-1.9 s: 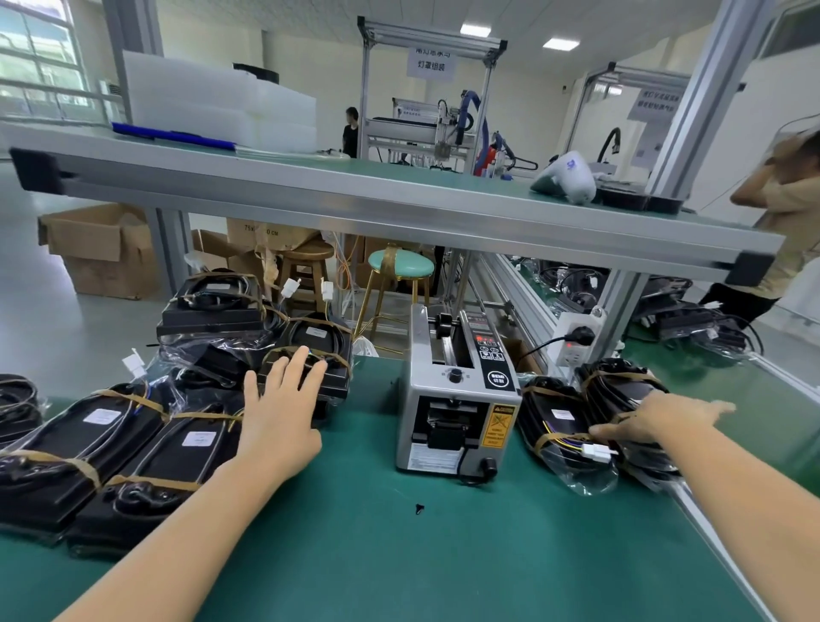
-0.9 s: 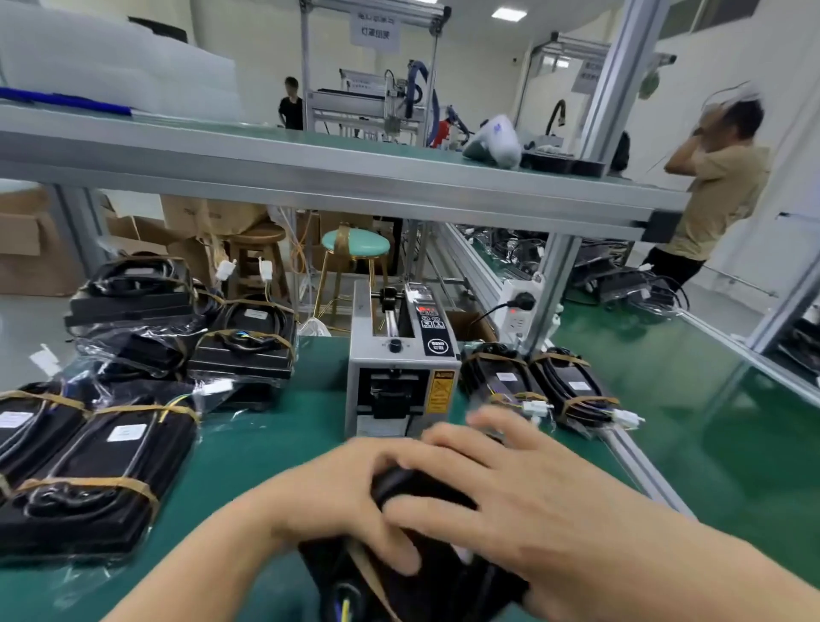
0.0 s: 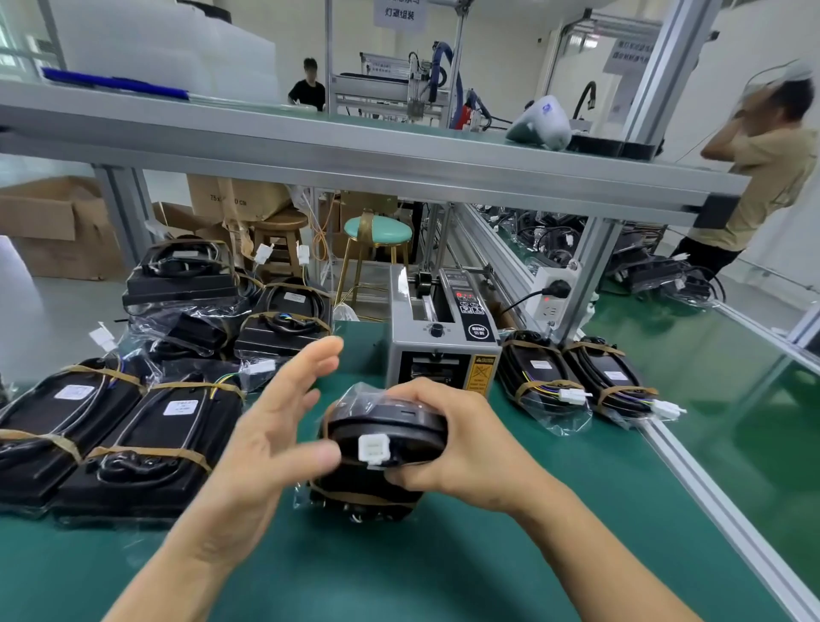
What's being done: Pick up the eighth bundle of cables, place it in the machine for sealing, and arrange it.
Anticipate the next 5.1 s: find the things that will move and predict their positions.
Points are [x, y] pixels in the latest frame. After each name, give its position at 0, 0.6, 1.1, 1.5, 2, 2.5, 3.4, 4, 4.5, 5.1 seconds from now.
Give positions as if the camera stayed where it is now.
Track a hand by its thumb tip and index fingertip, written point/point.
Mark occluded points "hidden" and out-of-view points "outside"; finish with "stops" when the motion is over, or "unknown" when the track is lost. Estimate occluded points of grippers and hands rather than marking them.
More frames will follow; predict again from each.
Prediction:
bagged black unit with rubber-banded cable bundle: [374, 451] [341, 446] [347, 440] [345, 445] [352, 434] [351, 436] [344, 428] stops
left hand: [360, 457]/[353, 354] [368, 443]/[368, 381] [355, 480]/[370, 387] [364, 473]/[363, 389] [362, 475]/[361, 394] [377, 471]/[358, 391] [375, 463]/[351, 393] [368, 461]/[353, 392] [369, 458]/[350, 391] [371, 452]/[351, 392]
right hand: [392, 470]/[378, 406] [350, 469]/[351, 390] [366, 467]/[351, 396] [378, 469]/[352, 405] [392, 464]/[367, 393] [397, 455]/[373, 387] [444, 367]/[442, 375] [377, 386]/[372, 397] [369, 410]/[365, 417] [366, 410]/[363, 425]

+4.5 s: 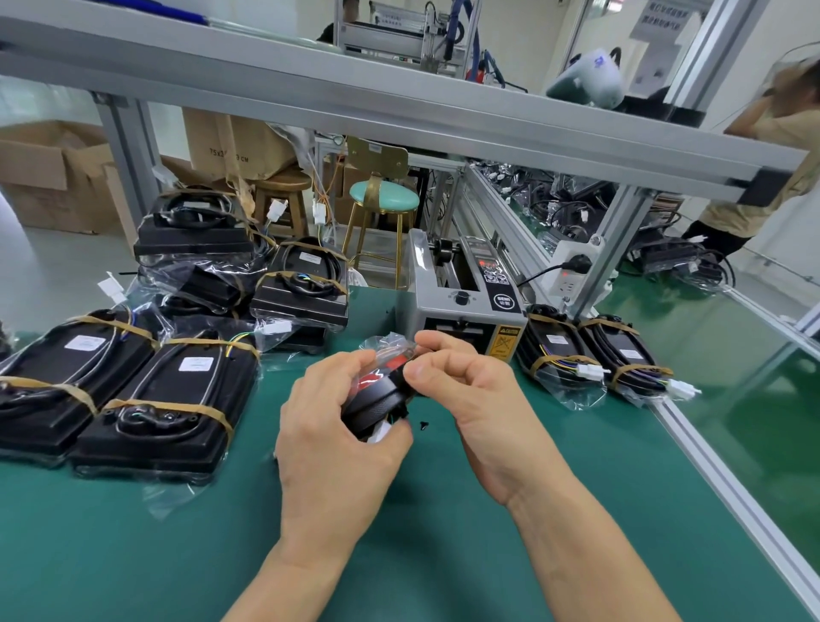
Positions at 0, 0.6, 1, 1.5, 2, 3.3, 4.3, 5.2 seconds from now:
bagged black unit with rubber-banded cable bundle: [373, 399] [372, 397] [371, 397] [354, 397] [356, 422] [354, 416] [353, 422] [350, 423]
left hand: [401, 422]/[383, 355] [401, 417]/[383, 355] [402, 418]/[383, 356] [386, 423]/[369, 357] [309, 472]/[307, 359] [346, 470]/[323, 399] [362, 468]/[335, 408] [362, 469]/[334, 408]
right hand: [402, 374]/[401, 381] [397, 374]/[397, 389] [399, 379]/[402, 376] [379, 382]/[408, 329] [385, 432]/[393, 379] [405, 338]/[409, 357] [345, 420]/[345, 439] [348, 415]/[346, 432]

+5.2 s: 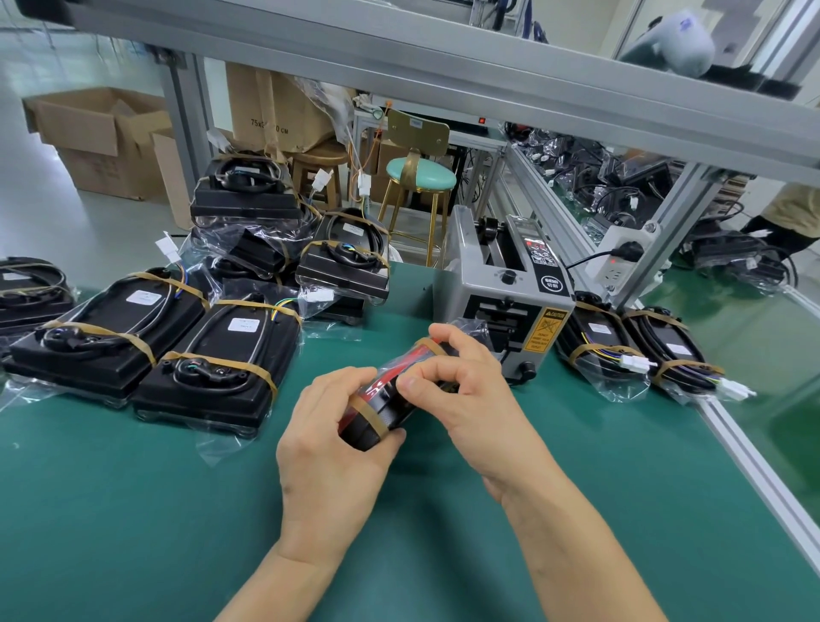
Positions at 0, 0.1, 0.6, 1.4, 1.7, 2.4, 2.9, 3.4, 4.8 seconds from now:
bagged black unit with rubber-banded cable bundle: [395, 391] [396, 390] [393, 392] [404, 391] [372, 392] [405, 382] [417, 401] [423, 398] [420, 395]
left hand: [402, 437]/[380, 376] [402, 438]/[379, 376] [401, 437]/[380, 378] [391, 442]/[377, 378] [357, 434]/[345, 357] [435, 407]/[434, 339] [436, 447]/[464, 360] [443, 436]/[445, 364] [437, 426]/[439, 361]
right hand: [394, 383]/[392, 399] [394, 384]/[393, 404] [395, 390]/[395, 408] [398, 384]/[442, 326] [454, 372]/[446, 333] [457, 353]/[455, 343] [457, 367]/[459, 373] [506, 315]/[507, 325] [512, 322]/[517, 329]

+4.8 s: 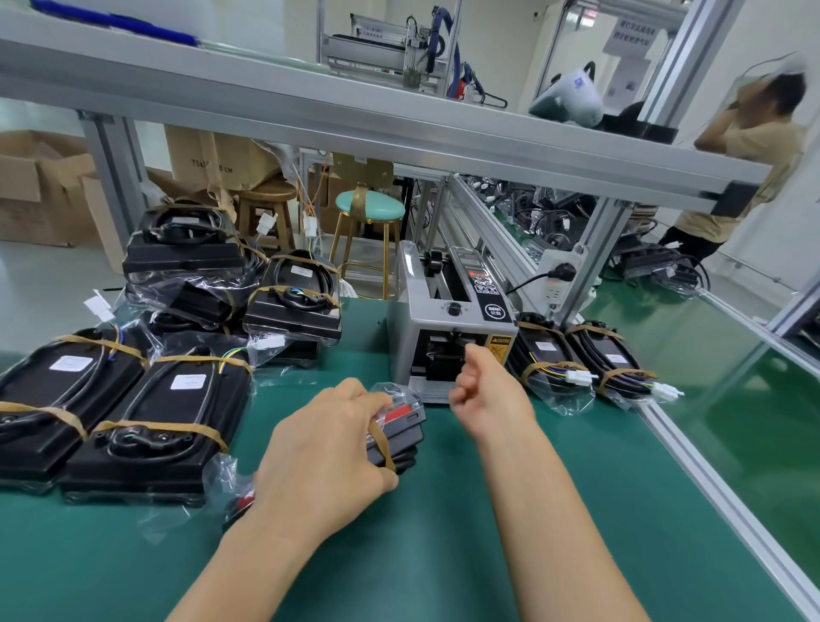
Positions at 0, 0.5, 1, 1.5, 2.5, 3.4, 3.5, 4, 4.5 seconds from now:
bagged black unit with rubber-banded cable bundle: [377, 436] [378, 432] [381, 435] [382, 433] [349, 396] [358, 390] [358, 391] [356, 387] [360, 381]
left hand: [396, 466]/[393, 399] [400, 461]/[389, 395] [401, 463]/[390, 393] [403, 464]/[390, 402] [338, 450]/[324, 315] [381, 445]/[365, 370] [379, 445]/[364, 368] [380, 440]/[361, 367] [391, 425]/[367, 359]
right hand: [461, 351]/[466, 358] [419, 402]/[413, 420] [411, 412]/[407, 428] [413, 398]/[427, 385] [383, 414]/[388, 344] [466, 355]/[460, 372] [459, 347]/[452, 364] [441, 343]/[442, 349] [371, 375]/[373, 389]

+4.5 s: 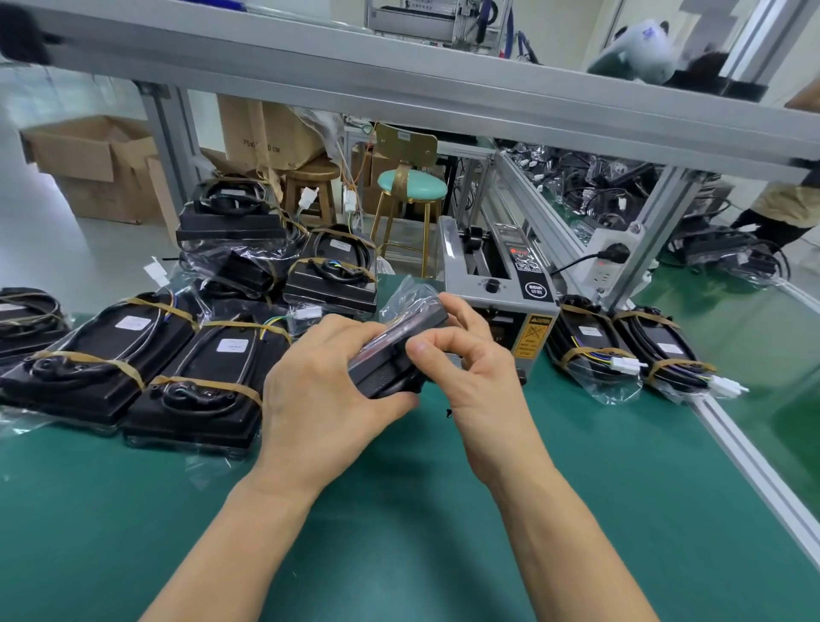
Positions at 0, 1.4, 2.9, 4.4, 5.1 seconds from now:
bagged black unit with rubber-banded cable bundle: [391, 351] [395, 352] [373, 401] [376, 417] [371, 428]
left hand: [420, 397]/[399, 330] [417, 392]/[399, 332] [344, 432]/[340, 345] [383, 455]/[352, 403] [388, 456]/[357, 415]
right hand: [402, 346]/[403, 359] [399, 345]/[403, 345] [399, 423]/[388, 363] [355, 413]/[353, 417] [355, 430]/[347, 440]

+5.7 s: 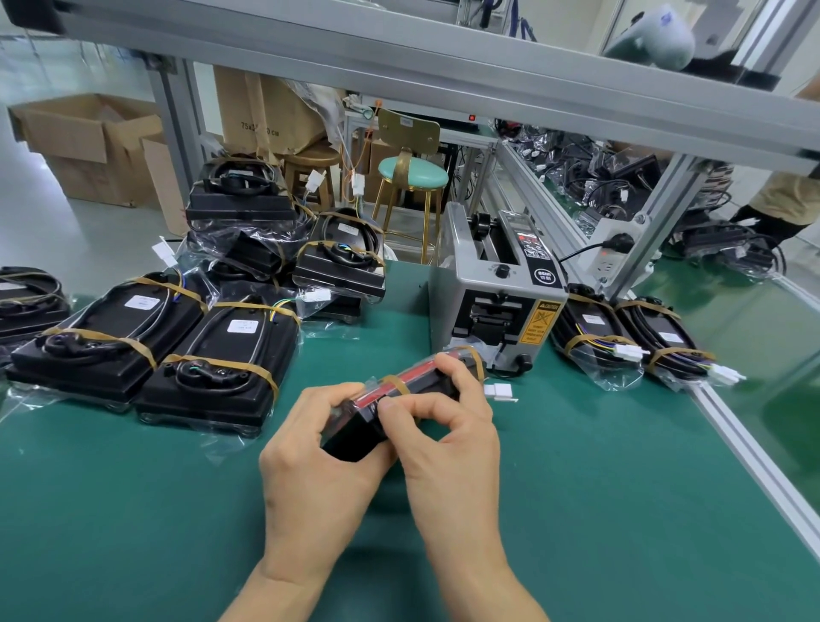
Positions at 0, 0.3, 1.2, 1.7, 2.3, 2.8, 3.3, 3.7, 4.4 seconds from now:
bagged black unit with rubber-banded cable bundle: [388, 403] [388, 402] [389, 403] [403, 407] [398, 400] [432, 394] [435, 389] [429, 381] [434, 386]
left hand: [396, 435]/[372, 393] [395, 435]/[371, 392] [390, 434]/[371, 393] [395, 434]/[375, 396] [377, 433]/[348, 365] [446, 355]/[434, 351] [436, 360]/[447, 346] [425, 413]/[429, 370] [445, 410]/[443, 364]
right hand: [377, 407]/[374, 406] [375, 409]/[372, 409] [372, 409]/[370, 408] [375, 401]/[424, 367] [464, 388]/[445, 351] [452, 361]/[451, 359] [448, 341]/[446, 354] [517, 324]/[504, 337] [465, 347]/[457, 351]

